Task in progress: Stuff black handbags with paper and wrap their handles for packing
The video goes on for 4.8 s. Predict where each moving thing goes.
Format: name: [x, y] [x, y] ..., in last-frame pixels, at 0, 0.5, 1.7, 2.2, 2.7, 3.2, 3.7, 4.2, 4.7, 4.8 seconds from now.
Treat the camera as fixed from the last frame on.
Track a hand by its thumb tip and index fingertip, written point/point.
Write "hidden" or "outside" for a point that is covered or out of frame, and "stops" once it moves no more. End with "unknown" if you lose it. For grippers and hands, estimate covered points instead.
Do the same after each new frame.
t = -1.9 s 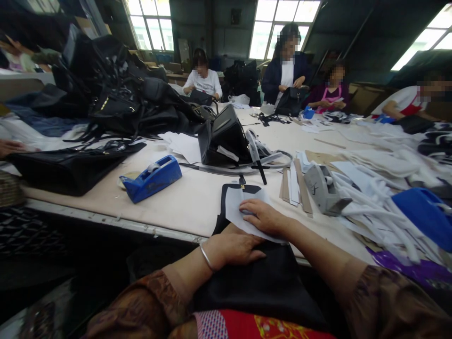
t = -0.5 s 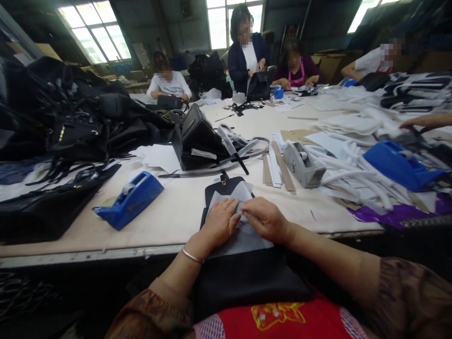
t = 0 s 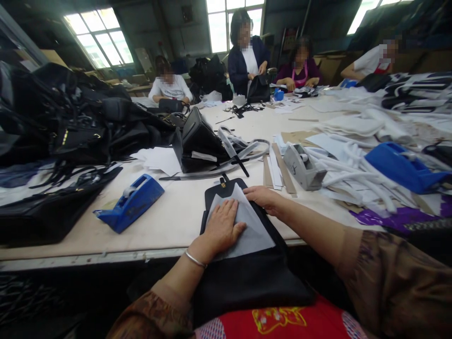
black flap handbag with gold clasp: [244, 252] [244, 252] [246, 252] [247, 240] [244, 249] [245, 256] [240, 258] [242, 258] [241, 254] [238, 255]
white foam stick: hidden hidden hidden hidden [350, 183] [218, 190] [226, 205] [229, 208] stops
left hand: [244, 223]/[237, 202] [246, 225]/[239, 203] [243, 234]/[237, 211] [238, 229]/[234, 210] [241, 234]/[237, 211] [242, 239]/[236, 213] stops
right hand: [243, 200]/[238, 200] [258, 195]/[254, 180] [233, 231]/[235, 209] [322, 177]/[313, 173] [358, 177]/[351, 180] [235, 188]/[228, 188] [235, 207]/[230, 207] [234, 209]/[231, 210] [244, 198]/[242, 200] [234, 188]/[233, 188]

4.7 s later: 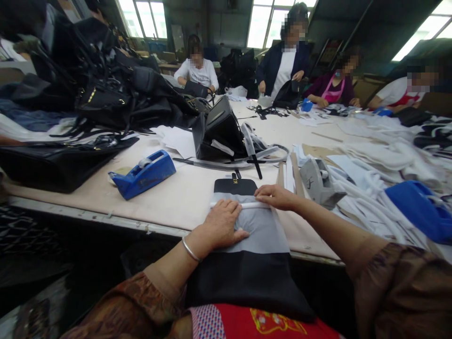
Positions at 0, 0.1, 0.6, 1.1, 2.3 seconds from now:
black flap handbag with gold clasp: [244, 250] [241, 250] [241, 250] [245, 257] [243, 260]
white tissue paper sheet: [249, 226] [249, 227] [249, 229] [254, 236] [248, 235]
right hand: [257, 198]/[254, 199] [249, 185]/[246, 185] [230, 184]/[239, 180] [236, 201]/[240, 204] [241, 203]/[246, 207]

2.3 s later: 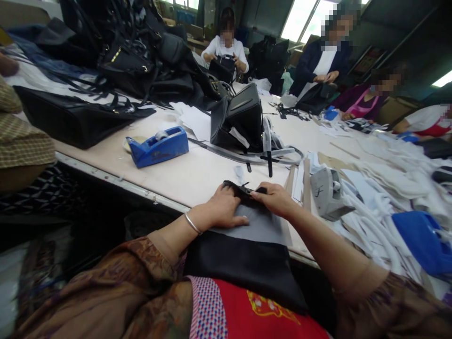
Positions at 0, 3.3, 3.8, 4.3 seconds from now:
black flap handbag with gold clasp: [244, 247] [338, 95] [324, 128] [342, 124]
left hand: [248, 223]/[246, 198] [367, 84]/[360, 80] [337, 143]/[334, 142] [341, 143]/[339, 142]

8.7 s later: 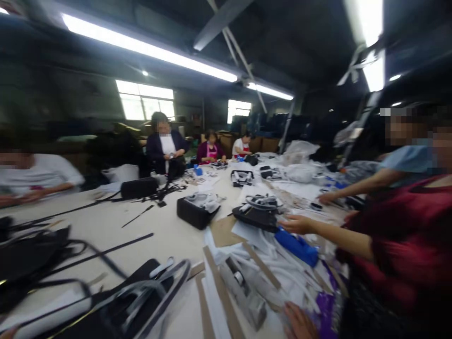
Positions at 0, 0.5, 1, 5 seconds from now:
black handbag with wrapped handles: [127, 309] outside outside outside

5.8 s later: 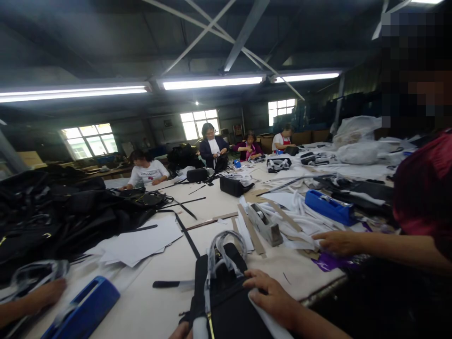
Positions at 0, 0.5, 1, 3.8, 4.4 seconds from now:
black handbag with wrapped handles: [226, 301] [231, 338] outside [229, 288] [256, 331]
small white paper piece: hidden hidden hidden [225, 207] [295, 231]
right hand: [252, 294]/[245, 284] [256, 307]/[251, 291] [260, 311]/[253, 290] [252, 268]/[249, 270] [255, 268]/[252, 276]

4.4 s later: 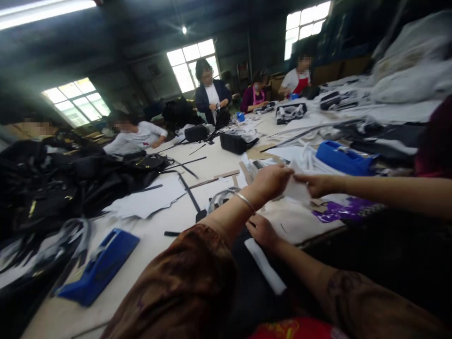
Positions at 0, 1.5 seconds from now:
black handbag with wrapped handles: [247, 268] [210, 303]
right hand: [249, 222]/[246, 228] [180, 219]/[172, 198]

